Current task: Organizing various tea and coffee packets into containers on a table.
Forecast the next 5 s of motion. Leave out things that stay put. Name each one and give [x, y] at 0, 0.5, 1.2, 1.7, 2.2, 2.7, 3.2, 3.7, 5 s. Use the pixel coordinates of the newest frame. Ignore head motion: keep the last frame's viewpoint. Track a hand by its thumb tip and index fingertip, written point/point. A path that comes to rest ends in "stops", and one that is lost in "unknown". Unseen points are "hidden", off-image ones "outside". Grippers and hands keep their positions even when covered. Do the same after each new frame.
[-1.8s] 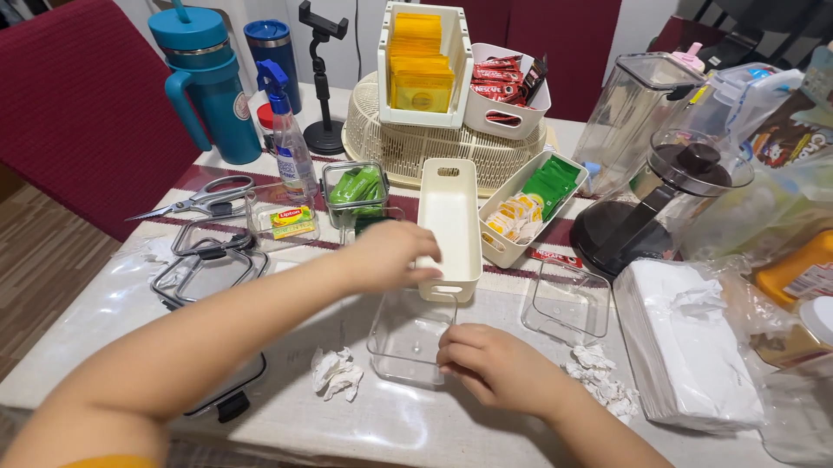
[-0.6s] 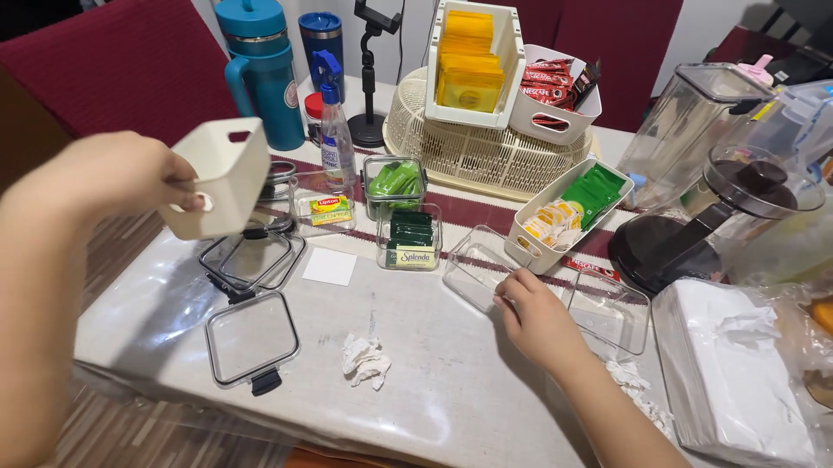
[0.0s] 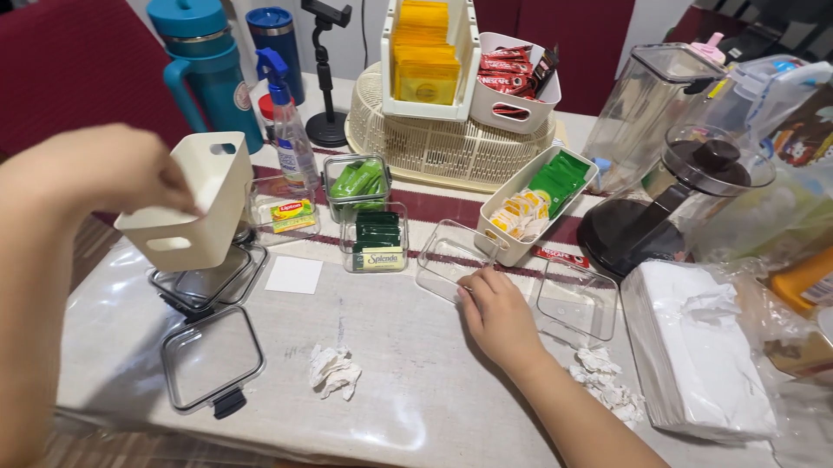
clear square container: [456, 260] [457, 261] [469, 268] [458, 264] [457, 264] [453, 281] [463, 284] [466, 287] [455, 277]
bunch of yellow-tagged tea bags: hidden hidden hidden [531, 189] [520, 203] [452, 265] [464, 267] [468, 269] [470, 253]
left hand: [200, 217]/[182, 197] [510, 206]/[521, 202] [528, 196]/[532, 201] [525, 186]/[526, 180] [511, 189]/[507, 178] [449, 251]/[443, 243] [455, 253]/[448, 244] [439, 298]/[461, 241] [480, 252]/[468, 211]
right hand: [461, 294]/[464, 287] [463, 294]/[467, 288] [468, 296]/[467, 289] [466, 295]/[468, 291] [462, 297]/[467, 293] [452, 314]/[463, 289] [443, 315]/[500, 256] [439, 320]/[499, 256] [435, 320]/[497, 256]

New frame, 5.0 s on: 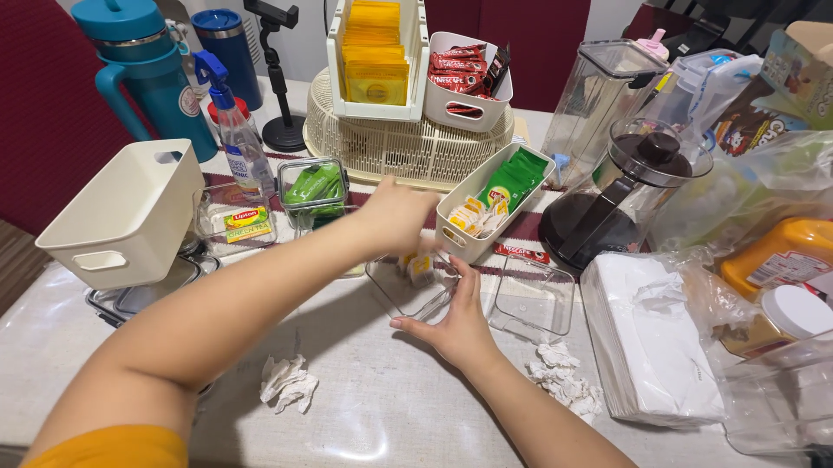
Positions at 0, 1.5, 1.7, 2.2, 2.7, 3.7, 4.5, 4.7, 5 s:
bunch of yellow-tagged tea bags: hidden hidden hidden hidden hidden hidden hidden [476, 209] [485, 192]
left hand: [438, 254]/[425, 213] [427, 276]/[413, 268] [431, 279]/[420, 270] [435, 276]/[427, 251] [420, 298]/[425, 278] [478, 215]/[495, 192] [472, 211]/[474, 210] [475, 200]/[480, 200] [466, 192]/[483, 181]

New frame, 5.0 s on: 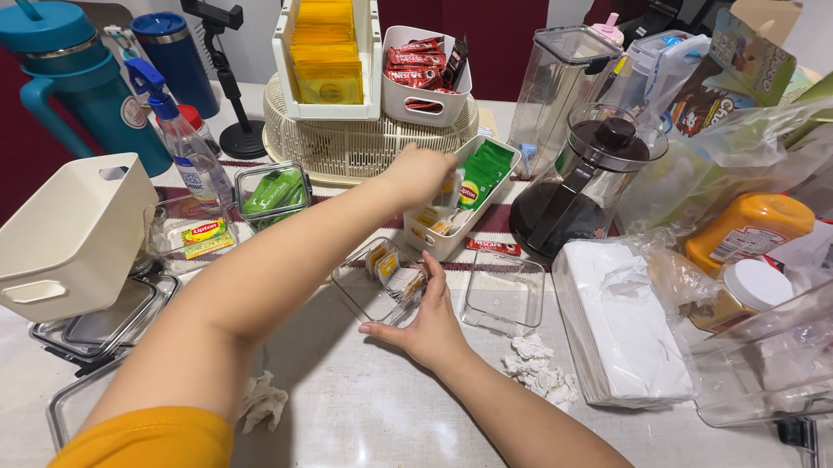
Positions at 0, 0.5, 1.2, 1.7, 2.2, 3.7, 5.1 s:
bunch of yellow-tagged tea bags: [446, 190] [378, 262] [364, 290] stops
bunch of yellow-tagged tea bags: hidden hidden hidden hidden hidden [444, 221] [448, 199]
left hand: [428, 191]/[445, 178] [374, 237]/[365, 232] [363, 290]/[360, 264] [363, 288]/[355, 250] [466, 212]/[459, 193] [471, 217]/[452, 208] [430, 182]/[429, 190]

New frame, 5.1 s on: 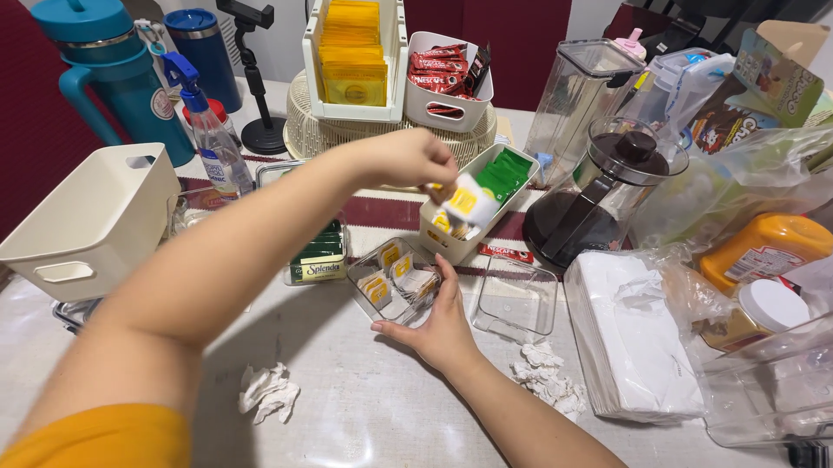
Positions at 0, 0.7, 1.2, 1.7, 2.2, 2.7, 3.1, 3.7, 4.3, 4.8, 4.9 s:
clear square container: [394, 282] [395, 282] [400, 284] [399, 286] [400, 288] [406, 289] [407, 286] stops
bunch of yellow-tagged tea bags: [466, 203] [388, 273] [392, 288] [389, 290] [390, 295] [396, 302] [397, 304] [400, 306] [397, 309] stops
left hand: [449, 186]/[448, 193] [377, 269]/[372, 264] [382, 299]/[389, 271] [377, 289]/[384, 276] [385, 283]/[400, 267] [384, 290]/[400, 275] [378, 310]/[391, 289] [381, 309]/[404, 292] [411, 296]/[403, 298] [392, 306]/[398, 305] [391, 308]/[399, 302]

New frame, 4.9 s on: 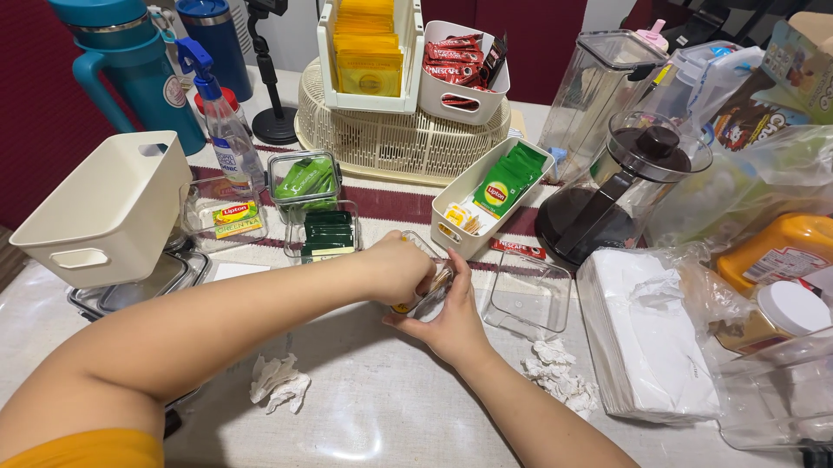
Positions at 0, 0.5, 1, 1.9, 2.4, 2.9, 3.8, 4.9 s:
clear square container: [422, 278] [418, 279] [411, 281] [419, 284] [422, 286] [422, 288] [408, 282] [404, 278]
left hand: [401, 302]/[409, 296] [409, 305]/[409, 302] [427, 271]/[417, 258] [417, 267]/[417, 254] [419, 267]/[421, 252] [418, 279]/[423, 261] [407, 259]/[408, 249] [406, 249]/[401, 242]
right hand: [388, 324]/[455, 250] [388, 325]/[455, 250] [388, 324]/[455, 250] [389, 325]/[454, 250] [388, 325]/[454, 250] [389, 324]/[454, 250] [388, 321]/[444, 273] [389, 325]/[430, 290]

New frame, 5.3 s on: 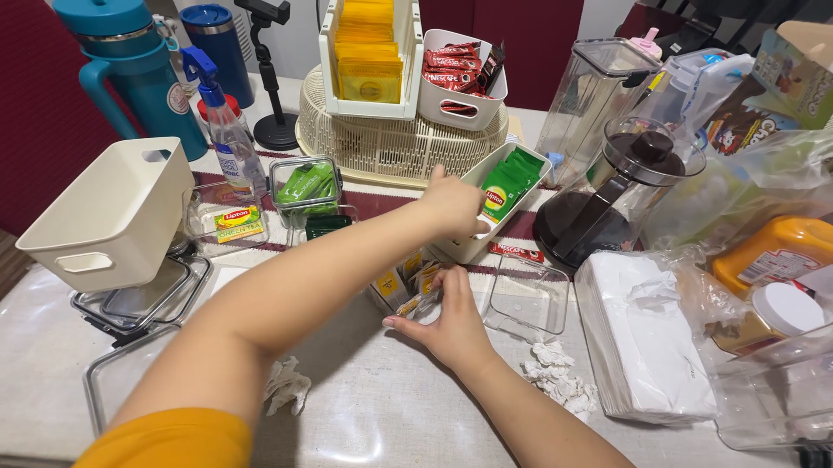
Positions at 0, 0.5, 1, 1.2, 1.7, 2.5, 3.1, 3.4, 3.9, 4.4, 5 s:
clear square container: [407, 283] [417, 282] [417, 273] [423, 270] [422, 268] [401, 276] stops
crumpled white tissue: [286, 385] [286, 385] [286, 385] [286, 385] [286, 385] [286, 385] [286, 385] [286, 385] [286, 385] [282, 416] [440, 373]
bunch of yellow-tagged tea bags: hidden hidden [479, 217] [478, 216] [474, 218] [456, 198] [438, 241] [433, 241] [422, 246] [372, 197] [397, 228]
left hand: [487, 231]/[472, 219] [475, 237]/[470, 223] [467, 208]/[475, 200] [466, 208]/[473, 198] [466, 210]/[471, 205] [439, 188]/[464, 156] [422, 235]/[430, 225] [413, 239]/[428, 223] [420, 261]/[421, 226] [362, 202]/[365, 189] [390, 222]/[393, 211]
right hand: [389, 325]/[436, 284] [394, 315]/[447, 266] [401, 297]/[451, 240] [397, 288]/[451, 232] [393, 294]/[452, 233] [439, 259]/[455, 226] [447, 253]/[451, 228] [439, 258]/[451, 229] [431, 263]/[441, 233] [304, 432]/[298, 390] [471, 385]/[468, 371]

